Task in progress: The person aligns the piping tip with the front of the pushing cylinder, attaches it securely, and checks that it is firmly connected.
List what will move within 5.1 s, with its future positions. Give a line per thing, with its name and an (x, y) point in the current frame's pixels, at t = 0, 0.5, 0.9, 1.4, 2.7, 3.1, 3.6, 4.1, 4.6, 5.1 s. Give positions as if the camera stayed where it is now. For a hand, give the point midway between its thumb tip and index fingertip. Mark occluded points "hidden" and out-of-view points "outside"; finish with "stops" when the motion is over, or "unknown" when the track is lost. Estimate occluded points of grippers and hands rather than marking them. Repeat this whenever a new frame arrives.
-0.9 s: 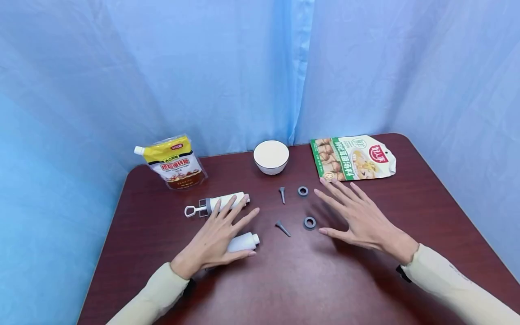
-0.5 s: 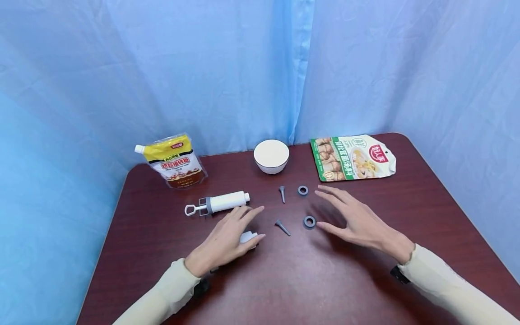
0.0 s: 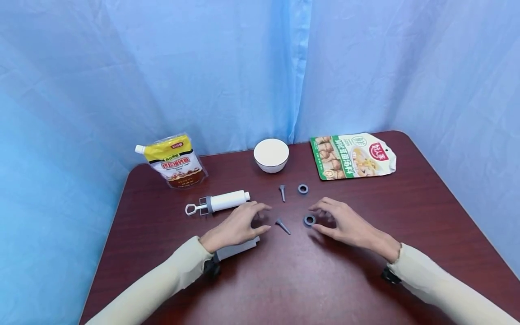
gray piping tip: (282, 226) (282, 226) (282, 225) (284, 229) (288, 216) (290, 215) (292, 216) (297, 217) (299, 218) (303, 219)
gray coupler ring: (310, 220) (310, 220) (308, 223) (311, 226) (300, 216) (298, 215) (295, 216) stops
left hand: (275, 218) (280, 216) (283, 220) (284, 224) (289, 218) (290, 218) (293, 218) (294, 218) (284, 220) (258, 232)
right hand: (314, 218) (311, 223) (310, 225) (311, 226) (305, 217) (304, 217) (300, 216) stops

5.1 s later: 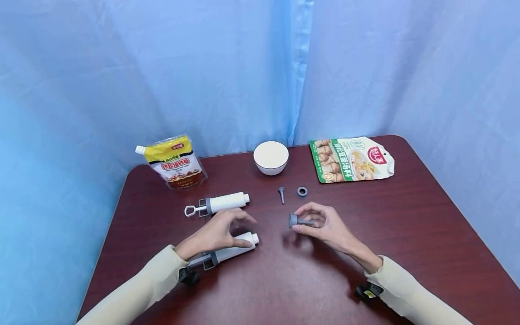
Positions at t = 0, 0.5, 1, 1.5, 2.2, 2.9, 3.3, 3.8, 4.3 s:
white icing syringe with plunger: (230, 250) (230, 250) (230, 244) (241, 241) (253, 240) stops
gray piping tip: (303, 221) (303, 223) (304, 225) (303, 228) (299, 234) stops
gray coupler ring: (293, 220) (293, 222) (294, 223) (293, 227) (289, 233) stops
left hand: (258, 234) (236, 243) (237, 244) (247, 242) (260, 240) stops
right hand: (299, 221) (299, 222) (300, 224) (298, 227) (295, 234) (294, 235) stops

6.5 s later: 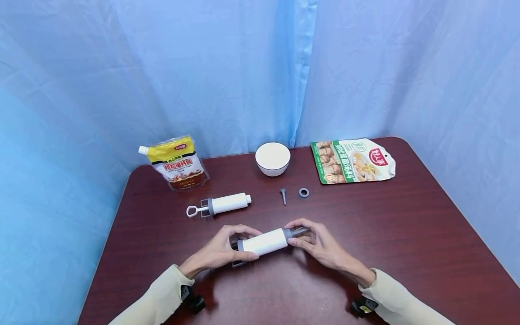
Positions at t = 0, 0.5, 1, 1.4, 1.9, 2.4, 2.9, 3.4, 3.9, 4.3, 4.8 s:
gray piping tip: (299, 231) (299, 238) (297, 241) (297, 235) stops
left hand: (265, 244) (264, 248) (262, 248) (260, 241) (259, 239) (256, 226) (272, 202) (283, 187) (288, 188) (288, 191) (285, 196)
right hand: (291, 234) (290, 240) (289, 243) (290, 237) (290, 235) (297, 230) (309, 207) (315, 196) (310, 193) stops

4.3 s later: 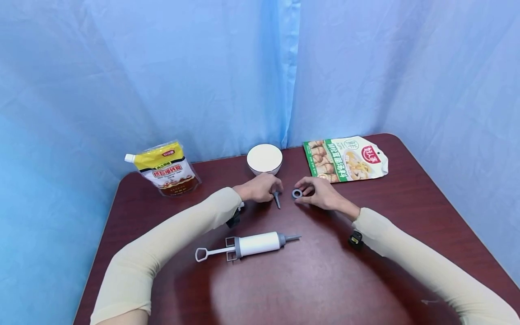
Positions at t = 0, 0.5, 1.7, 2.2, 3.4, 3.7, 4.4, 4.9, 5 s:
gray piping tip: (276, 199) (277, 203) (281, 197) (281, 193) (282, 198) (286, 200) (291, 202) (295, 203) (295, 204)
gray coupler ring: (297, 194) (297, 195) (294, 201) (294, 197) (282, 198) (282, 200) (284, 201) stops
left hand: (281, 193) (278, 198) (280, 196) (280, 193) (282, 197) (282, 200) (270, 204) (245, 203) (239, 204)
right hand: (300, 194) (300, 196) (299, 201) (300, 197) (288, 200) (288, 200) (290, 201) stops

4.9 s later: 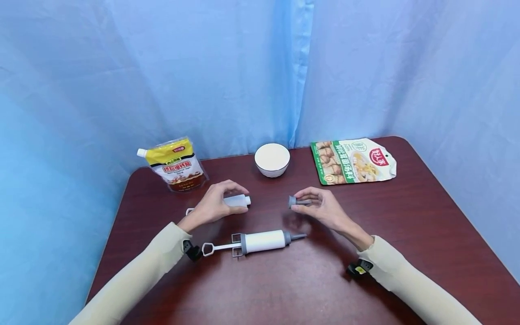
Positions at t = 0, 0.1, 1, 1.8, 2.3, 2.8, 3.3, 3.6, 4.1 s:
white icing syringe with plunger: (228, 202) (228, 202) (221, 206) (231, 205) (240, 215) (247, 219) (252, 221) stops
gray piping tip: (302, 202) (302, 203) (304, 207) (301, 207) (299, 210) (296, 214) (297, 217) (298, 219) (302, 218)
gray coupler ring: (292, 201) (293, 202) (294, 206) (291, 207) (288, 209) (286, 214) (287, 217) stops
left hand: (252, 201) (247, 202) (226, 206) (236, 208) (245, 216) (253, 219) (258, 221) stops
right hand: (298, 202) (298, 202) (300, 206) (296, 206) (294, 210) (292, 215) stops

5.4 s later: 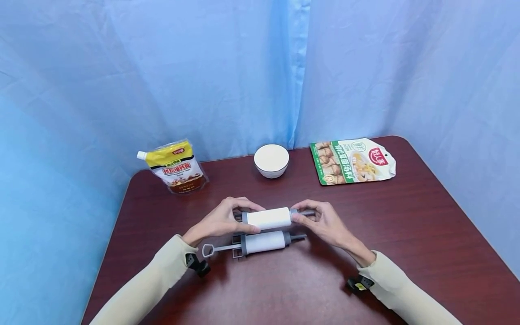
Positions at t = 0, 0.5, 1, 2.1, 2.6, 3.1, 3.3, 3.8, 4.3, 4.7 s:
gray piping tip: (306, 213) (308, 209) (309, 205) (306, 212) (301, 207) (301, 209) (302, 208) (301, 208) (301, 205) (301, 201)
gray coupler ring: (293, 214) (296, 210) (296, 207) (295, 215) (290, 209) (289, 211) (290, 210) (290, 210) (290, 207) (290, 203)

